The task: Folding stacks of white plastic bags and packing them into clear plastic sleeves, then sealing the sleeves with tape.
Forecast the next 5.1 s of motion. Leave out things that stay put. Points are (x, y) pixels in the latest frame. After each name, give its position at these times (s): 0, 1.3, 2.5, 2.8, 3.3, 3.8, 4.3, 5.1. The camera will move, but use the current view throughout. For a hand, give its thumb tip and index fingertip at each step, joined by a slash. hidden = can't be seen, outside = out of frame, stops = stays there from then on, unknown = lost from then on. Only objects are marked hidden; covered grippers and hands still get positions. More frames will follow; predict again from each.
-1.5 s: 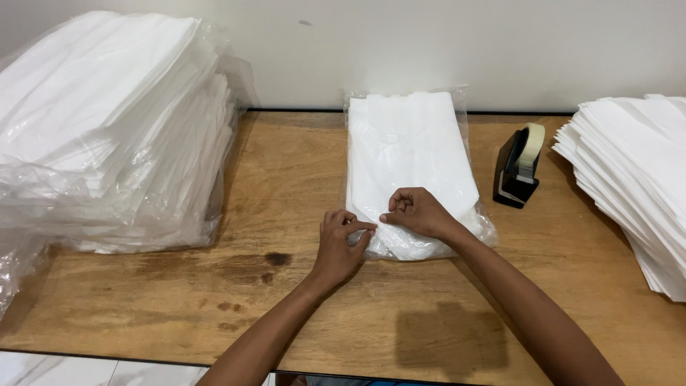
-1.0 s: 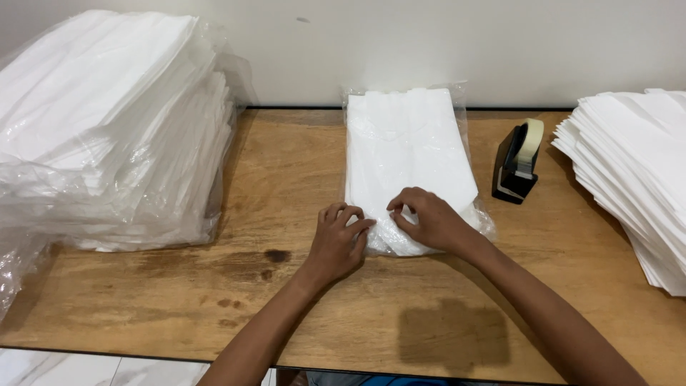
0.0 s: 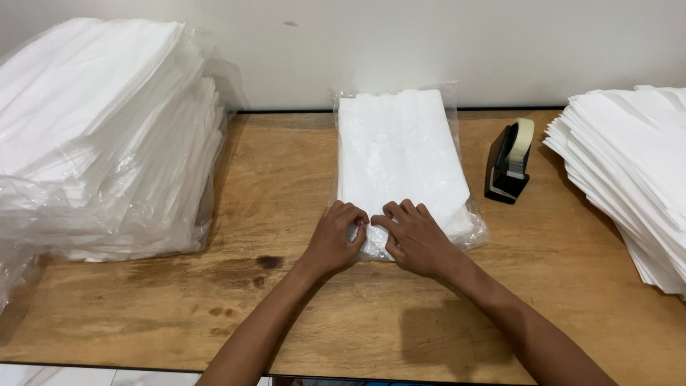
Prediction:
clear sleeve packed with white bags: (402, 170) (402, 170) (408, 211) (400, 215) (404, 219) (374, 189) (85, 75) (4, 88)
left hand: (363, 228)/(366, 226) (337, 206)/(314, 188) (360, 208)/(332, 203) (346, 207)/(339, 203) (335, 200)/(334, 197) (280, 165)/(299, 154) outside outside
right hand: (392, 237)/(376, 226) (461, 185)/(471, 173) (475, 157)/(462, 182) (460, 167)/(453, 182) (450, 180)/(444, 199) (430, 158)/(418, 165) (206, 22)/(190, 33) (102, 19)/(170, 45)

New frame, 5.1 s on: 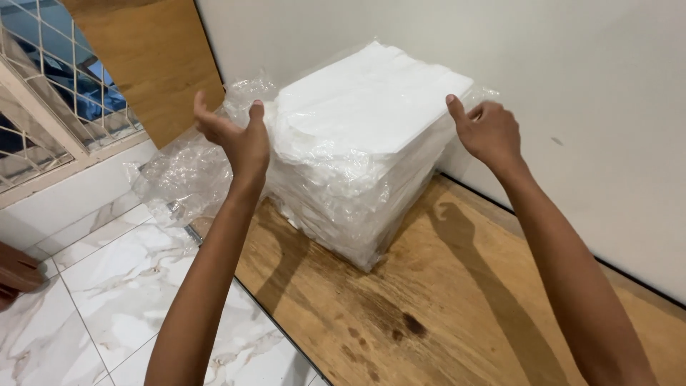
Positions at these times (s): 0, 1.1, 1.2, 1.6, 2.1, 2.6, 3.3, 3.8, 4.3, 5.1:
left hand: (254, 106)/(203, 94) (328, 147)/(321, 129) (327, 146)/(321, 128) (326, 150)/(319, 130) (327, 147)/(320, 128) (330, 144)/(318, 126) (468, 170)/(493, 128) (623, 325)/(651, 291) outside outside
right hand: (448, 97)/(468, 127) (382, 91)/(386, 82) (381, 92)/(385, 84) (380, 95)/(385, 85) (381, 91)/(387, 84) (405, 75)/(409, 66) (545, 164)/(544, 146) outside outside outside

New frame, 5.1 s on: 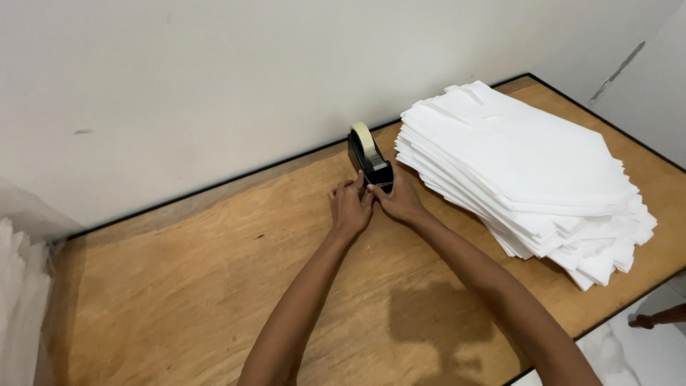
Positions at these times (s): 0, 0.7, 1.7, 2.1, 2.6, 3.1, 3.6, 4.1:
flat white bag with handles: (520, 147) (520, 147) (520, 147) (493, 162) (363, 204) (309, 282) (305, 283) (290, 288)
left hand: (370, 194)/(361, 173) (370, 182)/(369, 170) (453, 174)/(488, 155) (456, 162)/(476, 164) (327, 208)/(353, 205) (233, 293)/(251, 257) (260, 317)/(261, 286) (256, 313)/(253, 286)
right hand: (369, 183)/(377, 173) (375, 176)/(397, 151) (506, 205)/(543, 177) (523, 237)/(514, 195) (390, 297)/(371, 230) (296, 330)/(291, 305) (341, 264)/(345, 230) (338, 270)/(334, 242)

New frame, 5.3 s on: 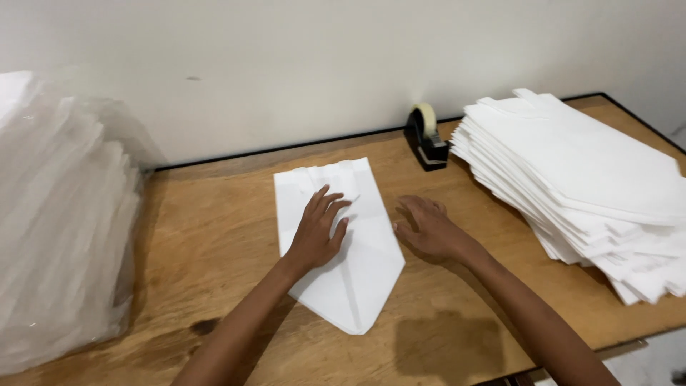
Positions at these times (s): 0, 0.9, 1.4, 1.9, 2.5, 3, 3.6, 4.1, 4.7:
flat white bag with handles: (584, 158) (584, 158) (563, 167) (511, 171) (354, 226) (337, 241) (331, 242) (332, 243) (341, 233)
left hand: (345, 218)/(350, 204) (498, 178)/(541, 153) (508, 170)/(527, 169) (458, 149)/(473, 146) (298, 213)/(320, 211) (284, 251)/(272, 236) (285, 269)/(275, 242) (285, 270)/(281, 247) (293, 246)/(294, 231)
right hand: (398, 226)/(397, 202) (555, 198)/(586, 173) (563, 219)/(571, 193) (494, 219)/(494, 178) (327, 278)/(328, 241) (370, 240)/(366, 221) (383, 248)/(390, 225) (388, 251)/(391, 228) (387, 239)/(395, 213)

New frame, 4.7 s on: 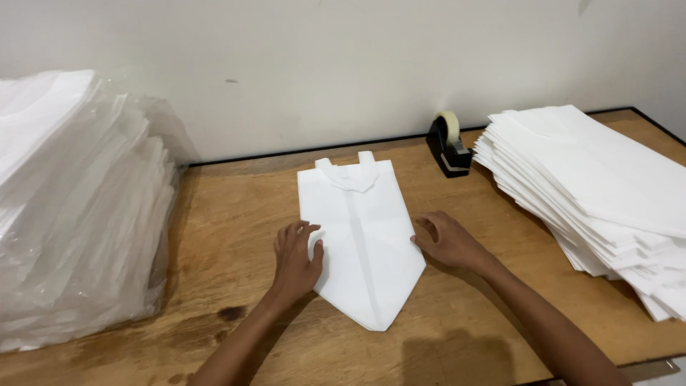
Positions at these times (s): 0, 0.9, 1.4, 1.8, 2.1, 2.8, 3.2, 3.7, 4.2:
flat white bag with handles: (600, 167) (600, 167) (589, 179) (575, 191) (492, 172) (367, 228) (355, 238) (355, 237) (361, 223)
left hand: (317, 242)/(319, 228) (519, 190)/(560, 161) (528, 188)/(551, 185) (515, 166)/(538, 168) (446, 162)/(464, 160) (313, 235)/(327, 226) (307, 249)/(298, 232) (310, 264)/(301, 233) (311, 258)/(304, 228)
right hand: (410, 240)/(418, 216) (573, 223)/(596, 195) (583, 235)/(596, 207) (556, 236)/(556, 206) (481, 235)/(480, 193) (340, 294)/(336, 256) (396, 238)/(395, 217) (402, 236)/(403, 218) (402, 234)/(404, 216)

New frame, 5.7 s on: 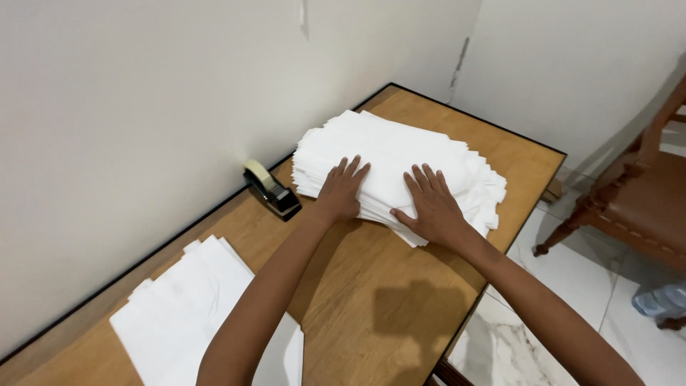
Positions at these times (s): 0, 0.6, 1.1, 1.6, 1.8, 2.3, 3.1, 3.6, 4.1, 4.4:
flat white bag with handles: (391, 155) (378, 184) (267, 239) (214, 343) (216, 348) (221, 348) (216, 354) (207, 348) stops
left hand: (353, 201)/(368, 166) (341, 204)/(356, 195) (239, 256)/(257, 246) (147, 376)/(157, 349) outside/(131, 352) (162, 371)/(134, 362) (157, 373)/(144, 359) (168, 323)/(156, 302) (290, 218)/(298, 201) (337, 199)/(344, 170)
right hand: (391, 212)/(404, 177) (406, 238)/(399, 210) (299, 314)/(284, 273) outside outside (248, 303)/(253, 280) (252, 310)/(249, 277) (263, 295)/(265, 264) (340, 228)/(335, 217) (386, 206)/(382, 185)

